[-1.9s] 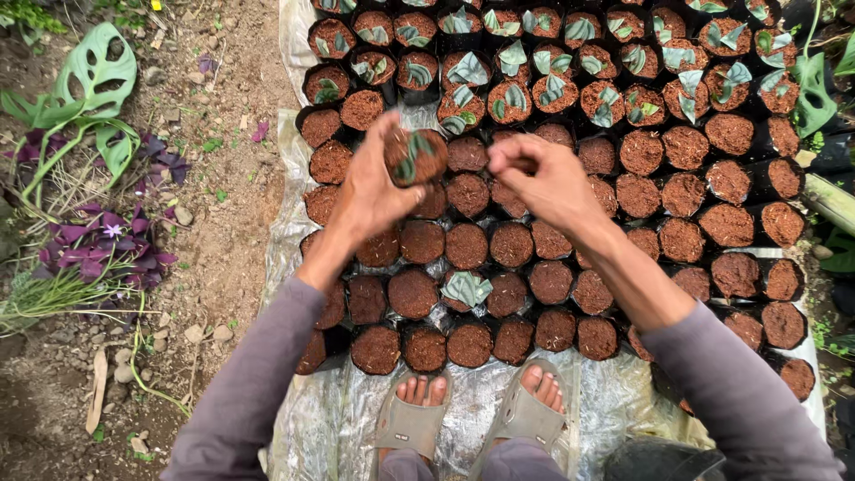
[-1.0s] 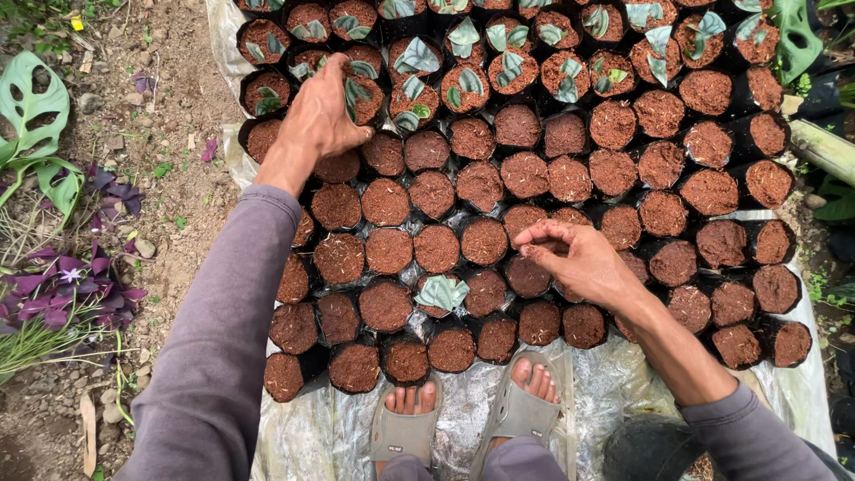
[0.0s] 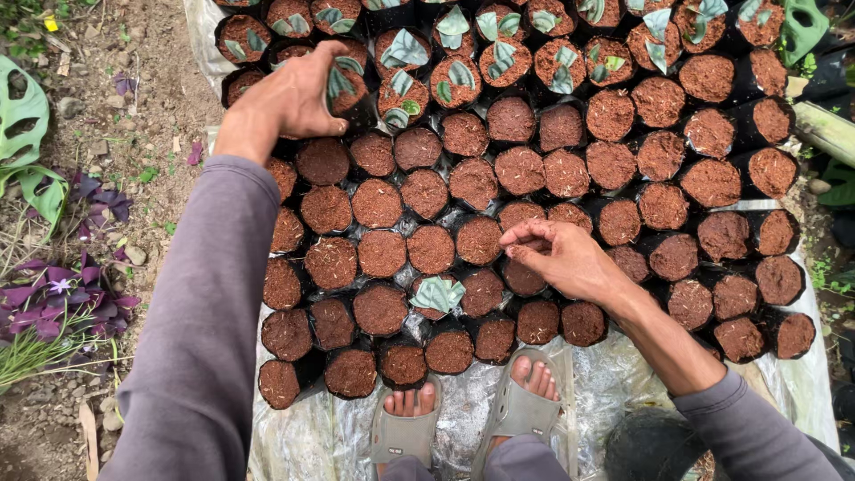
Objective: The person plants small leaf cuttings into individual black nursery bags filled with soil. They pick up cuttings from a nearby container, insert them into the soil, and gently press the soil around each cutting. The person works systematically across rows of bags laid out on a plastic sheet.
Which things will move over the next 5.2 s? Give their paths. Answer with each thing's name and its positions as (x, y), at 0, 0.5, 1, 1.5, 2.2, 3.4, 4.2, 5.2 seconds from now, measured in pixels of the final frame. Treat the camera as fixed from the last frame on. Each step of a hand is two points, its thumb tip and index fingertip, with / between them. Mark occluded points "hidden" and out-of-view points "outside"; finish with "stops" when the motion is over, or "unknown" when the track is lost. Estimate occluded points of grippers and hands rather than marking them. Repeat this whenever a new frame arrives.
black nursery bag of soil: (343, 88) (348, 107) (347, 125) stops
black nursery bag of soil: (296, 114) (296, 114) (296, 114) (296, 114) (295, 102) (374, 306) (376, 314) (375, 306)
left hand: (339, 135)/(339, 49) (332, 130)/(353, 55) (258, 112)/(247, 104) (251, 92)/(267, 84) (259, 83)/(247, 75) (341, 311)/(333, 284) (357, 324)/(347, 286) (378, 345)/(347, 283)
right hand: (512, 254)/(506, 247) (509, 259)/(504, 250) (499, 258)/(503, 259) (496, 270)/(498, 268) (485, 273)/(484, 267) (447, 287)/(446, 279) (381, 307)/(373, 289) (378, 308)/(365, 267)

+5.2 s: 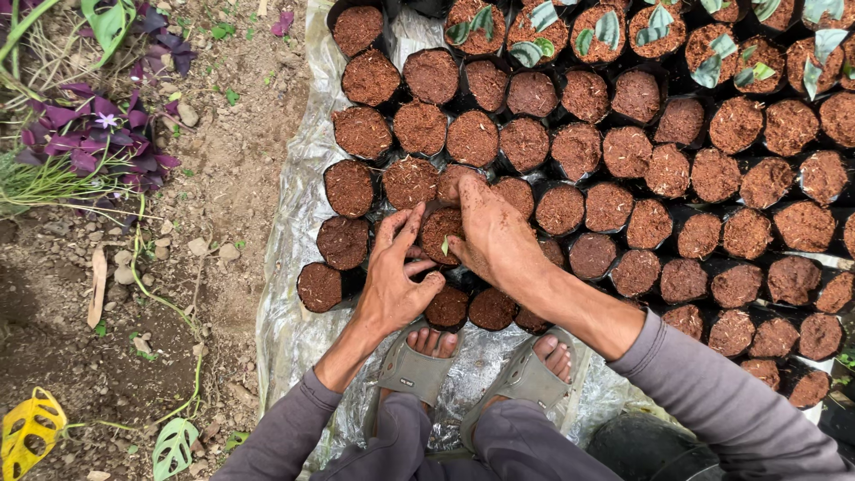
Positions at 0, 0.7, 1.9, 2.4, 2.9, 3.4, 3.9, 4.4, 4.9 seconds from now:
black nursery bag of soil: (442, 237) (448, 242) (446, 243) (448, 243) (448, 254) stops
small striped leaf cutting: hidden hidden hidden (490, 250) (477, 226) (445, 228) (439, 226) stops
left hand: (436, 276)/(423, 203) (434, 263)/(419, 212) (444, 256)/(422, 208) (422, 263)/(408, 204) (421, 234)/(425, 212) (426, 234)/(418, 224) (419, 235)/(407, 234) (419, 244)/(411, 243) (422, 249)/(413, 248)
right hand: (452, 240)/(458, 194) (497, 221)/(499, 201) (497, 262)/(493, 241) (502, 265)/(496, 251) (475, 233)/(475, 212) (449, 229)/(443, 211) (441, 235)/(435, 207) (439, 226)/(429, 166) (440, 230)/(425, 186)

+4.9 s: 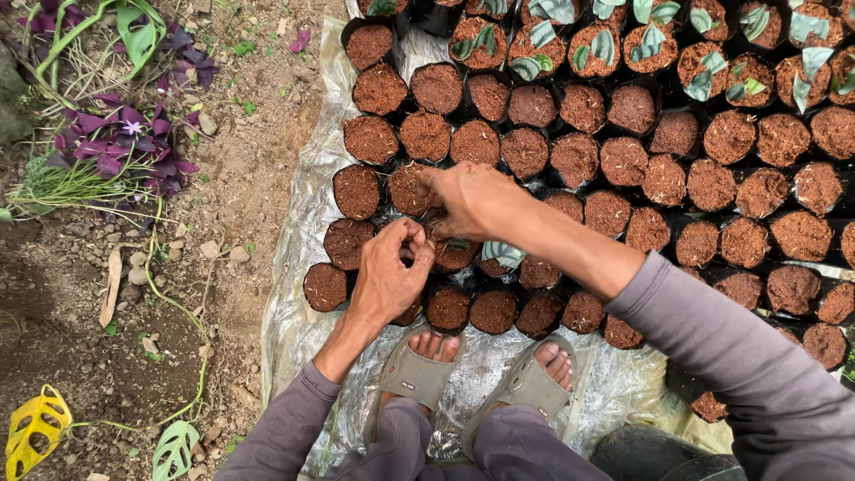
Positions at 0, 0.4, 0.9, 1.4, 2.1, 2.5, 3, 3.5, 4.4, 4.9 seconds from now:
black nursery bag of soil: (453, 250) (453, 250) (453, 250) (452, 244) (447, 242) (451, 243) (448, 238) (446, 243) (442, 218) outside
small striped leaf cutting: (457, 244) (457, 244) (457, 244) (457, 244) (457, 244) (457, 244) (457, 244) (451, 251) (447, 224) outside
small striped leaf cutting: (443, 216) (443, 215) (443, 220) (444, 224) (440, 227) (440, 224) (443, 227) (443, 227) (433, 201) outside
left hand: (426, 241)/(417, 241) (432, 247)/(414, 227) (431, 245)/(416, 224) (434, 241)/(424, 211) (433, 237)/(419, 211) (431, 241)/(419, 210) (420, 252)/(424, 209) (421, 256)/(425, 211) (419, 217)/(415, 179) outside
right hand: (444, 225)/(430, 182) (450, 223)/(446, 200) (441, 231)/(437, 200) (444, 231)/(442, 201) (453, 234)/(437, 206) (443, 239)/(439, 203) (466, 242)/(438, 200) (456, 248)/(435, 207) (465, 228)/(451, 174) (586, 220)/(576, 190)

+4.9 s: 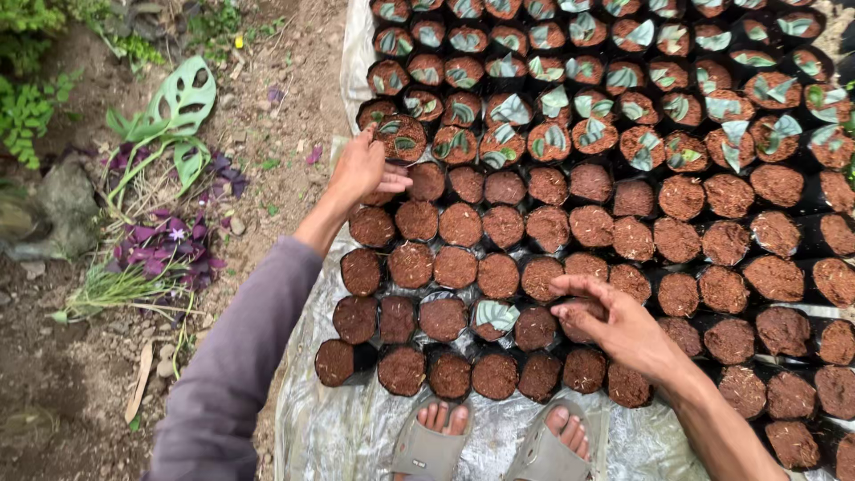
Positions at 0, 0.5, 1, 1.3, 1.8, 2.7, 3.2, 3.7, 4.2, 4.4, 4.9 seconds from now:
black nursery bag of soil: (399, 138) (416, 128) (427, 129) (428, 131) (429, 166) stops
black nursery bag of soil: (359, 204) (359, 204) (359, 204) (359, 204) (359, 204) (465, 319) (453, 326) (452, 329) (447, 338) (448, 337) (441, 334)
small striped leaf cutting: (405, 143) (415, 134) (426, 136) (427, 137) (430, 170) stops
small striped leaf cutting: (389, 128) (408, 118) (420, 119) (421, 121) (427, 157) (427, 157) (427, 157) (427, 157) (427, 157) (427, 157) hidden
small striped leaf cutting: hidden hidden hidden hidden hidden (502, 329) (502, 309) (458, 326) (436, 334) stops
left hand: (375, 148)/(370, 123) (387, 126)/(379, 131) (400, 134)/(384, 118) (397, 135)/(387, 135) (352, 161)/(349, 160) (416, 314)/(418, 297) (439, 336)/(414, 315) (433, 340)/(423, 315) (428, 339)/(416, 345) (431, 339)/(419, 352) (432, 339)/(422, 349)
right hand: (565, 312)/(554, 287) (604, 342)/(591, 321) (594, 350)/(581, 330) (591, 352)/(578, 333) (573, 345)/(569, 351) (509, 341)/(509, 320) (516, 315)/(509, 302) (470, 334)/(462, 324) (453, 334)/(443, 326) (454, 332)/(449, 324) (451, 331)/(446, 275)

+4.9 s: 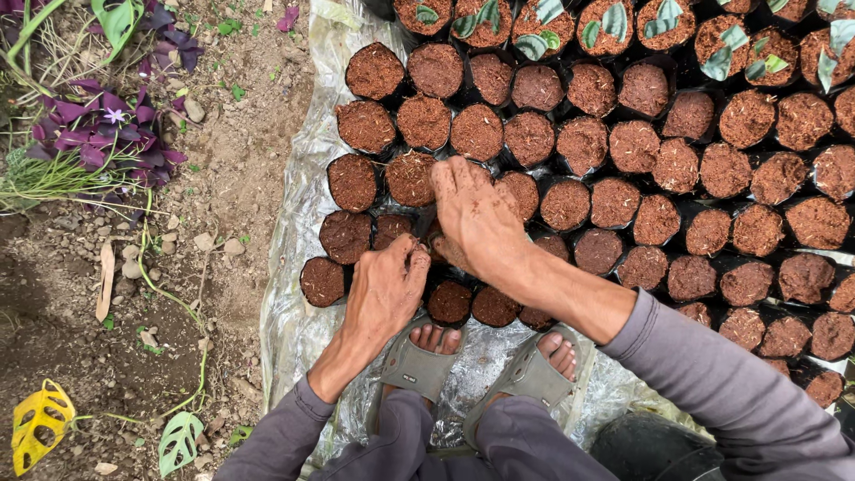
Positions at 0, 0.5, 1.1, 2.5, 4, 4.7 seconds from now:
black nursery bag of soil: (434, 243) (449, 234) (449, 234) (448, 241) stops
small striped leaf cutting: hidden hidden (516, 244) (443, 225) hidden (457, 238)
left hand: (423, 248)/(410, 257) (424, 247)/(410, 254) (423, 236)/(401, 226) (425, 233)/(426, 207) stops
right hand: (445, 238)/(446, 170) (442, 231)/(440, 177) (520, 260)/(523, 241) (459, 229)/(464, 218) (452, 228)/(464, 208) (453, 250)/(451, 205)

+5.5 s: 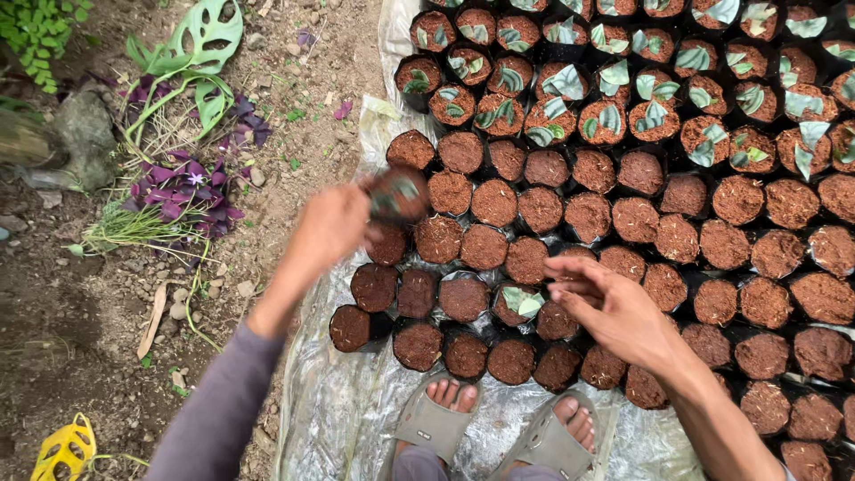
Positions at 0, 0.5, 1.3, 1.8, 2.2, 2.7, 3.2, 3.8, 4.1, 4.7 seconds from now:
black nursery bag of soil: (398, 196) (396, 105) (414, 114) stops
black nursery bag of soil: (410, 151) (410, 151) (426, 131) (423, 146) (429, 148) (432, 149) (439, 151) (482, 292) (474, 296) (469, 301)
small striped leaf cutting: (387, 203) (382, 114) (401, 120) stops
small striped leaf cutting: (405, 190) (400, 104) (416, 112) stops
small striped leaf cutting: hidden hidden hidden hidden hidden (518, 292) (526, 286) (509, 291) (485, 302) (470, 304)
left hand: (357, 194)/(367, 193) (365, 102)/(371, 108) (392, 126)/(381, 141) (380, 114)/(385, 119) (393, 146)/(383, 144) (383, 147)/(382, 142) (363, 149)/(372, 134) (446, 287)/(444, 268) (450, 311)/(443, 273) (451, 321)/(437, 294)
right hand: (557, 296)/(546, 264) (601, 318)/(594, 293) (591, 312)/(586, 293) (583, 323)/(575, 301) (564, 311)/(570, 305) (514, 303)/(520, 283) (528, 295)/(530, 280) (512, 302)/(498, 278) (480, 306)/(474, 291) (468, 313)/(469, 290)

